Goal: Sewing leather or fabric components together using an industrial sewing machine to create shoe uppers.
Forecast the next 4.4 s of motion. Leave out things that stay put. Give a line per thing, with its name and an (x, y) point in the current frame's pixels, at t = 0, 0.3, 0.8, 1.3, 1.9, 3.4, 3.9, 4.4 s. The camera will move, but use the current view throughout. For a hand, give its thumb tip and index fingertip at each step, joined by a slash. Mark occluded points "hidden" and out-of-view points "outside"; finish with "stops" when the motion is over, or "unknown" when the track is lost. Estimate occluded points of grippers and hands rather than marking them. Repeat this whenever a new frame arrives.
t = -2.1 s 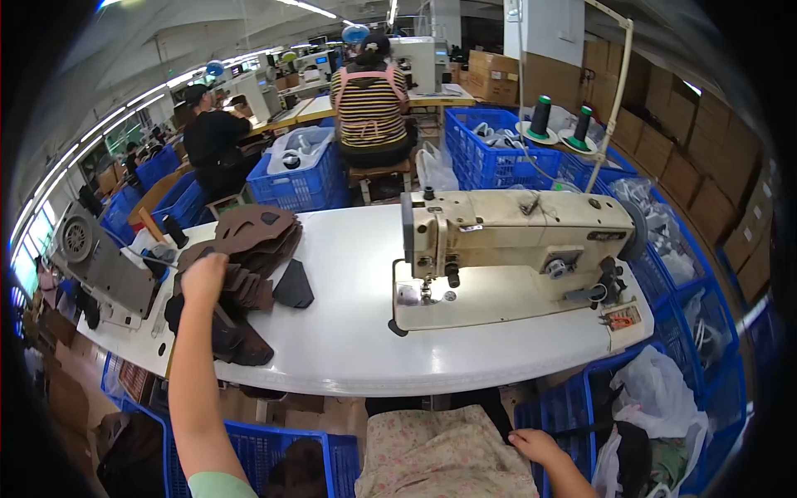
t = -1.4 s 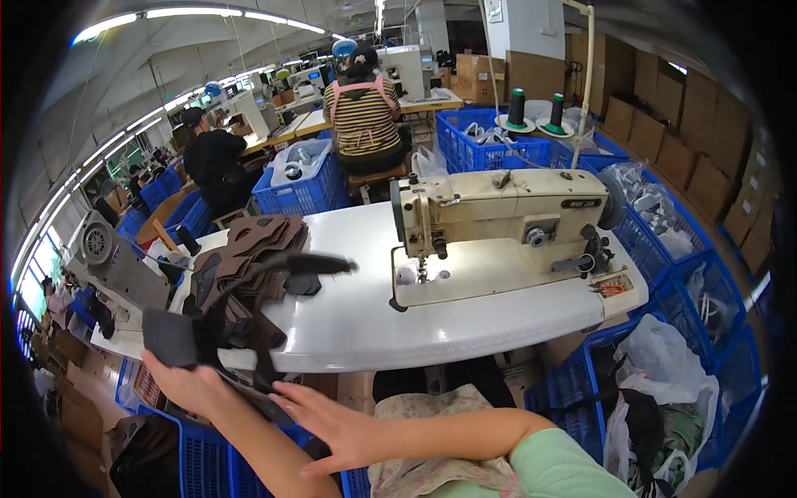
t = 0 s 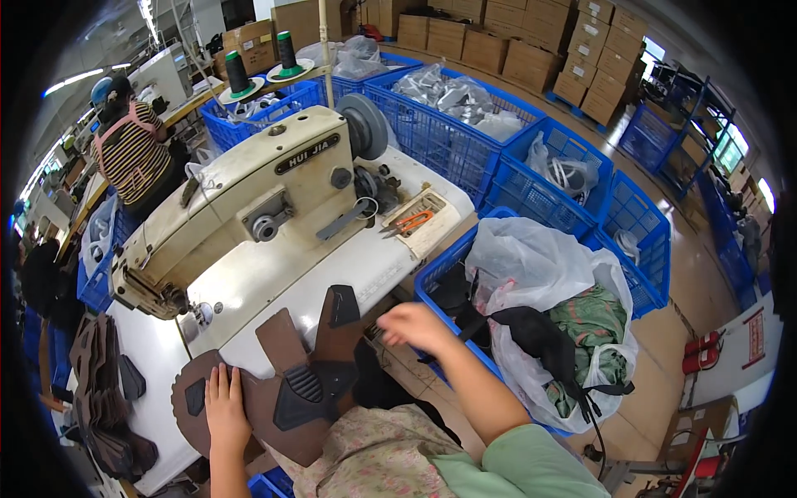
brown shoe upper with black panels: (284, 392) (284, 390) (280, 396) (272, 377) (259, 365) (248, 364) (242, 361) (241, 358)
black fabric patch: hidden hidden hidden (296, 337) (252, 322) (236, 324) (228, 319) (228, 317)
left hand: (239, 406)/(235, 371) (242, 406)/(235, 369) (247, 410)/(237, 375) (245, 379)/(238, 353) (248, 386)/(235, 348) (232, 379)/(224, 336) (226, 370)/(221, 329) (226, 367)/(221, 327)
right hand: (381, 323)/(383, 327) (452, 284)/(457, 277) (461, 287)/(467, 279) (312, 333)/(301, 311) (267, 339)/(253, 335) (259, 345)/(240, 331) (252, 342)/(237, 324) (252, 342)/(236, 322)

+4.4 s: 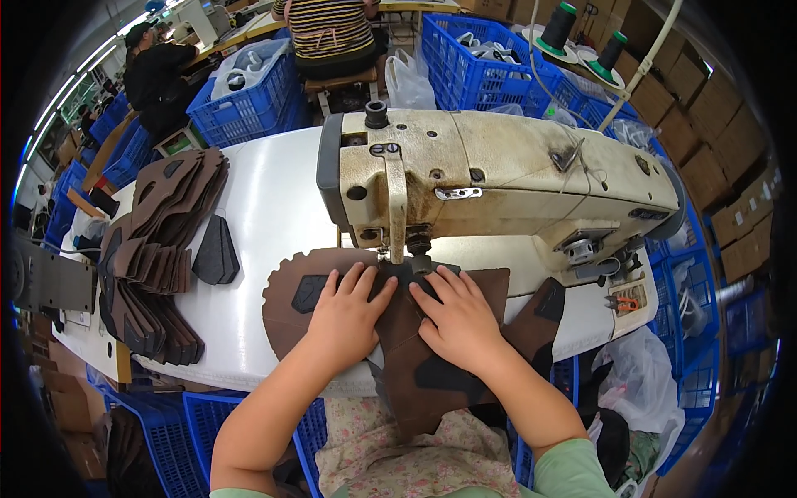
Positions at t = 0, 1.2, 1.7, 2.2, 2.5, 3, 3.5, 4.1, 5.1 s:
brown shoe upper with black panels: (400, 329) (400, 324) (401, 329) (401, 325) (400, 322) (377, 311) (377, 304) (368, 302) (370, 296)
left hand: (368, 323)/(393, 278) (369, 323)/(392, 277) (363, 320)/(383, 283) (359, 314)/(377, 283) (356, 307)/(373, 281) (354, 298)/(360, 276) (358, 286)/(356, 260) (356, 300)/(354, 270) (355, 307)/(359, 277)
right hand: (427, 320)/(418, 286) (421, 316)/(416, 285) (433, 314)/(418, 294) (438, 309)/(421, 290) (440, 311)/(426, 291) (424, 318)/(414, 297) (410, 314)/(407, 292) (402, 308)/(402, 289) (402, 312)/(404, 290)

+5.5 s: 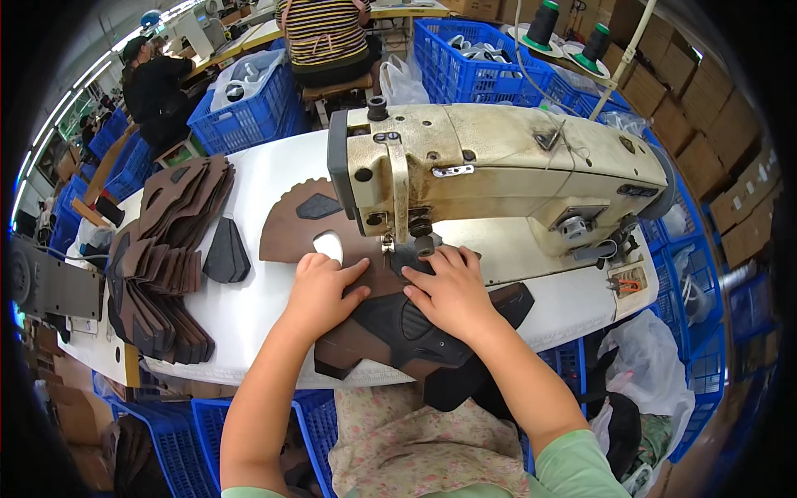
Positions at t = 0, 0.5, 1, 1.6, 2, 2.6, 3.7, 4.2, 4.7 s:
brown shoe upper with black panels: (384, 284) (382, 271) (377, 268) (374, 269) (370, 260) (378, 266) (356, 254) (349, 252) (348, 251)
black fabric patch: (411, 256) (416, 247) (411, 249) (416, 247) (417, 242) (416, 240) (428, 237) stops
left hand: (364, 293)/(365, 264) (364, 276)/(363, 248) (359, 257)/(358, 243) (359, 251)/(358, 243) (359, 235)/(361, 228) (372, 271)/(362, 248) (386, 296)/(399, 268) (380, 300)/(396, 285) (379, 299)/(395, 285)
right hand: (410, 291)/(410, 272) (411, 272)/(411, 259) (403, 279)/(404, 260) (405, 289)/(407, 268) (403, 290)/(404, 262) (399, 289)/(402, 258) (420, 275)/(403, 262) (424, 279)/(405, 262) (422, 281)/(404, 261)

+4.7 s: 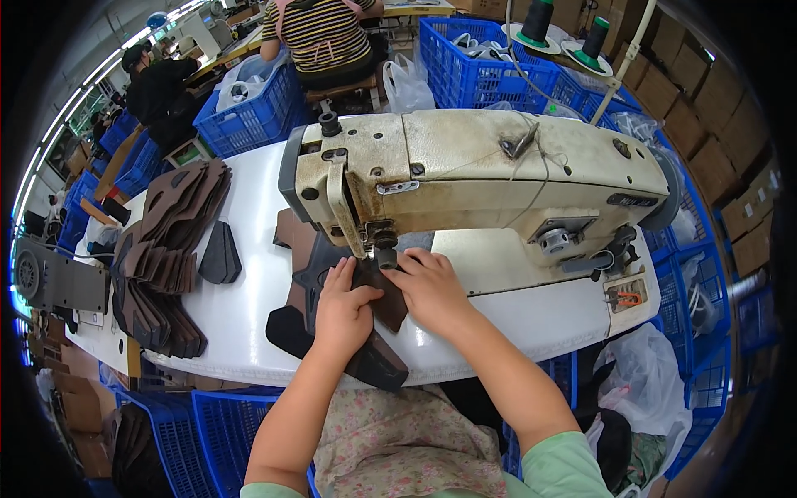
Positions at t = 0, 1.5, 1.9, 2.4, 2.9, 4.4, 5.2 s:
brown shoe upper with black panels: (331, 256) (324, 243) (326, 237) (353, 266) (329, 243) stops
black fabric patch: (412, 243) (417, 244) (418, 257) (411, 276) (392, 280) (396, 280) (397, 275)
left hand: (361, 304)/(377, 291) (359, 282)/(377, 274) (347, 276)/(370, 275) (326, 267)/(354, 268) (348, 295)/(362, 270) (341, 289)/(359, 275) (342, 284)/(357, 275)
right hand: (404, 288)/(387, 267) (459, 193)/(451, 192) (453, 195)/(462, 169) (467, 265)/(459, 229) (408, 298)/(385, 269) (410, 287)/(383, 269) (411, 286)/(387, 267)

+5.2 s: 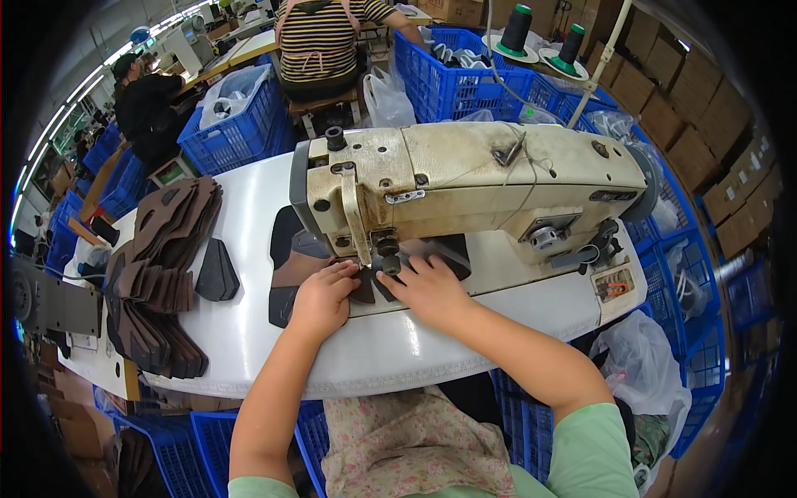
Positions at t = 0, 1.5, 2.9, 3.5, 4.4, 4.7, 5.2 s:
brown shoe upper with black panels: (324, 258) (312, 241) (301, 237) (294, 236) (285, 245) stops
black fabric patch: (394, 283) (392, 271) (401, 256) (405, 249) hidden hidden hidden
left hand: (340, 295)/(354, 285) (334, 281)/(348, 268) (343, 267)/(353, 261) (340, 262)/(353, 254) (335, 269)/(351, 264) stops
right hand: (407, 292)/(383, 275) (401, 295)/(399, 287) (387, 282)/(392, 277) (387, 273)/(389, 268) stops

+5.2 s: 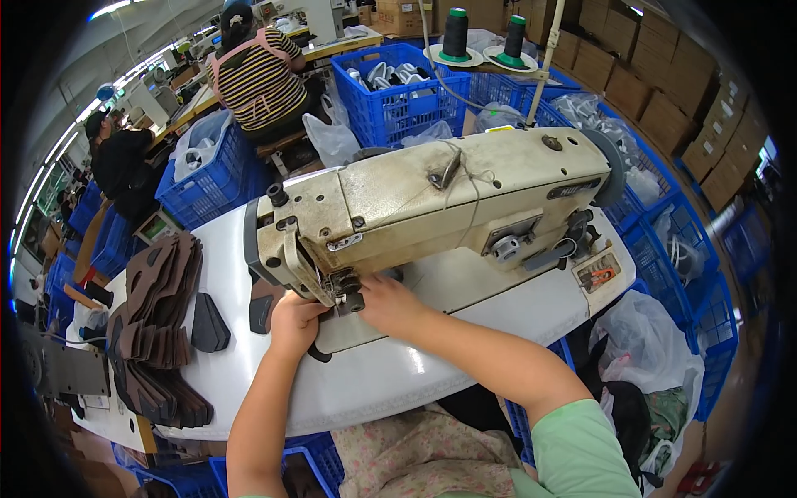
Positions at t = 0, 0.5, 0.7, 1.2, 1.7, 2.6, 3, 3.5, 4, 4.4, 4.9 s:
brown shoe upper with black panels: (264, 294) (265, 292) (265, 293) (265, 295) (265, 294) (263, 294) (272, 296) (264, 285) (271, 246) (278, 246) (272, 241)
black fabric patch: hidden hidden hidden hidden hidden hidden hidden hidden (307, 242) (317, 257) (306, 247)
orange thread snips: (599, 276) (599, 276) (599, 276) (599, 276) (599, 276) (599, 276) (599, 276) (593, 279) (516, 309) (474, 327) (385, 353)
left hand: (318, 307)/(330, 301) (321, 305)/(333, 300) (319, 304)/(330, 298) (318, 304)/(330, 299) (316, 306)/(328, 299) (314, 306)/(327, 299) (304, 308)/(321, 297) (310, 293)/(317, 277) (298, 290)/(304, 271) (298, 285)/(302, 264) (285, 275)/(286, 257)
right hand: (363, 306)/(364, 300) (359, 302)/(365, 298) (359, 303)/(363, 298) (361, 305)/(363, 299) (360, 304)/(362, 298) (361, 303)/(362, 296) (428, 329)/(422, 320) (598, 280)/(599, 275) (521, 318)/(517, 295) (490, 337)/(479, 315) (393, 359)/(387, 344)

